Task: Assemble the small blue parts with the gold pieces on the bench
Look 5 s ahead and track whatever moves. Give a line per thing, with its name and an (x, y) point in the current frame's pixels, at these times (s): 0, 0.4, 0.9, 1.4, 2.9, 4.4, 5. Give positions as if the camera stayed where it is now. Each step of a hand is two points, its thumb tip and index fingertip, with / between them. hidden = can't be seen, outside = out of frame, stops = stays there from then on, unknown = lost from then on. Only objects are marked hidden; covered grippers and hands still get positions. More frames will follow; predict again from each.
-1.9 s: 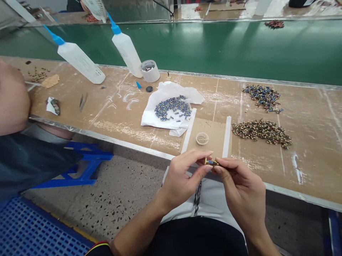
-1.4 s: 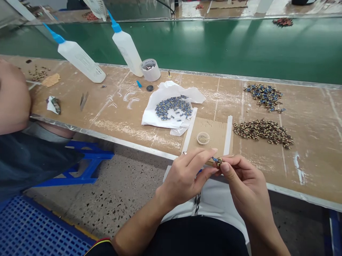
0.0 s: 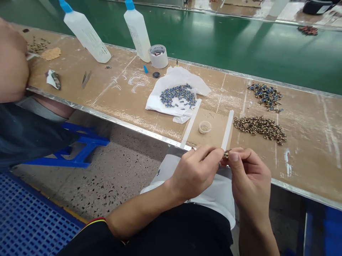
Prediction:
small blue and gold assembled figure: (226, 155) (230, 168) (221, 164) (214, 159) (215, 162) (219, 163) (224, 158)
left hand: (218, 159)/(225, 158) (222, 170)/(227, 173) (219, 169)/(220, 171) (215, 164)/(216, 166) (220, 170)/(218, 172) (221, 169)/(218, 170) (224, 167)/(226, 159)
right hand: (231, 155)/(230, 164) (235, 174)/(238, 170) (223, 166)/(224, 168) (219, 161)/(219, 167) (219, 165)/(219, 169) (223, 163)/(218, 158) (232, 160)/(228, 159)

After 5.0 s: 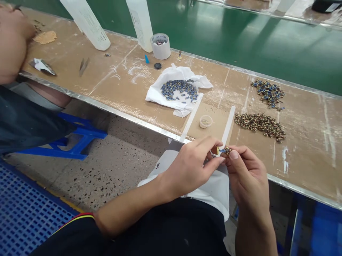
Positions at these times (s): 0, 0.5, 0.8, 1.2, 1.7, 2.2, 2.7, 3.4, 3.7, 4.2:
small blue and gold assembled figure: (223, 151) (227, 156) (226, 155) (228, 157) (231, 156) (230, 157) (229, 155) (226, 154) stops
left hand: (223, 159)/(225, 152) (226, 157)/(230, 152) (226, 160)/(231, 149) (222, 160)/(233, 155) (225, 159)/(229, 155) (222, 158)/(224, 161) (222, 157)/(228, 143) (225, 151)/(227, 154) (225, 149)/(225, 151) (226, 151)/(226, 153)
right hand: (231, 153)/(227, 153) (233, 164)/(231, 154) (232, 162)/(232, 159) (231, 162)/(232, 160) (230, 163)/(234, 163) (229, 162)/(230, 166) (230, 161)/(233, 164) (223, 163)/(225, 160) (220, 161)/(222, 159) (221, 162)/(221, 161)

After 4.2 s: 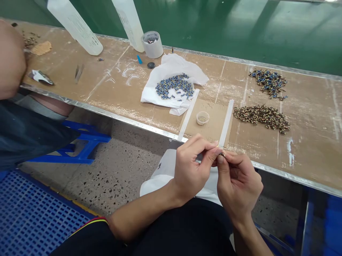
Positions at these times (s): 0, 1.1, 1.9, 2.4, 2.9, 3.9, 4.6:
small blue and gold assembled figure: (222, 153) (209, 153) (205, 150) (207, 149) (203, 152) (200, 152) (204, 150)
left hand: (221, 148)/(222, 151) (210, 143)/(215, 145) (207, 150)/(207, 143) (208, 149)/(203, 146) (205, 152)/(197, 150) (202, 154)/(196, 153) (200, 154)/(209, 143)
right hand: (218, 159)/(218, 158) (206, 163)/(215, 160) (205, 163)/(211, 158) (207, 160)/(210, 157) (206, 159)/(206, 165) (202, 158)/(201, 167) (211, 156)/(208, 161)

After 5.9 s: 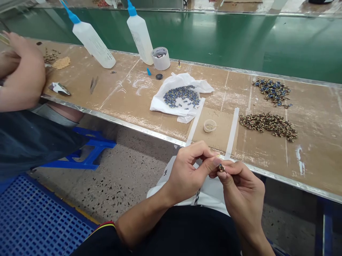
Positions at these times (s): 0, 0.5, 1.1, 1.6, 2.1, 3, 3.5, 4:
small blue and gold assembled figure: (220, 166) (229, 159) hidden (315, 33) (340, 42) stops
left hand: (222, 161)/(216, 167) (218, 157)/(220, 158) (169, 98)/(168, 96) unknown
right hand: (218, 172)/(220, 175) (229, 166)/(228, 171) (288, 127)/(267, 137) (303, 52)/(305, 52) (327, 72)/(330, 72) (309, 135)/(298, 135) (309, 136)/(303, 139) (310, 143)/(306, 145)

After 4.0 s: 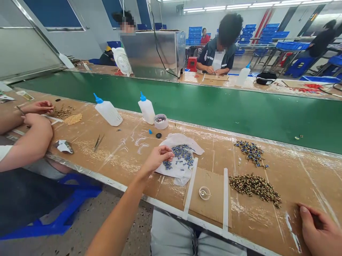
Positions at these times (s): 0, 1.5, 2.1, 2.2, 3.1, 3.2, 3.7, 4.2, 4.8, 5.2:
small blue part: (173, 154) (199, 200) (196, 201) (198, 202) (193, 196) (194, 196) (204, 212) (207, 210) stops
thin wooden glue stick: hidden (212, 194) (208, 194) (207, 193) (207, 191) (208, 192) (216, 193) (213, 207) stops
left hand: (176, 154)/(172, 154) (199, 202)/(201, 200) (197, 201)/(197, 205) (199, 204)/(198, 205) (193, 197)/(196, 201) (194, 198)/(197, 203) (203, 212)/(206, 213) (204, 211)/(208, 216) stops
right hand: (303, 210)/(301, 211) (216, 197)/(213, 196) (209, 193)/(206, 193) (210, 194)/(207, 194) (212, 191)/(207, 193) (213, 192)/(208, 193) (224, 192)/(221, 193) (222, 204)/(220, 204) (219, 205)/(218, 205) (217, 208)/(216, 208)

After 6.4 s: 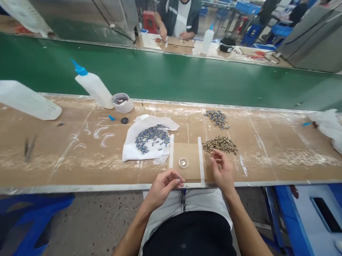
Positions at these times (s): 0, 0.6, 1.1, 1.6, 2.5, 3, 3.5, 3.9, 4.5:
small blue part: (182, 181) (198, 172) (207, 171) (201, 173) (214, 167) (211, 165) (214, 166) (216, 169) (218, 171)
small gold piece: hidden (231, 150) (234, 153) (241, 153) (226, 167) (221, 165) (225, 165) (221, 166) (220, 168)
left hand: (181, 180)/(181, 181) (197, 170)/(196, 172) (208, 171)/(206, 171) (202, 173)/(198, 170) (218, 172)/(215, 167) (213, 169)/(212, 165) (215, 170)/(215, 167) (217, 171)/(217, 168) (215, 169)/(217, 173)
right hand: (213, 160)/(214, 152) (234, 150)/(233, 152) (238, 155)/(238, 156) (242, 154)/(240, 154) (231, 168)/(228, 164) (225, 173)/(220, 159) (226, 168)/(223, 161) (224, 168)/(222, 165) (223, 173)/(222, 175)

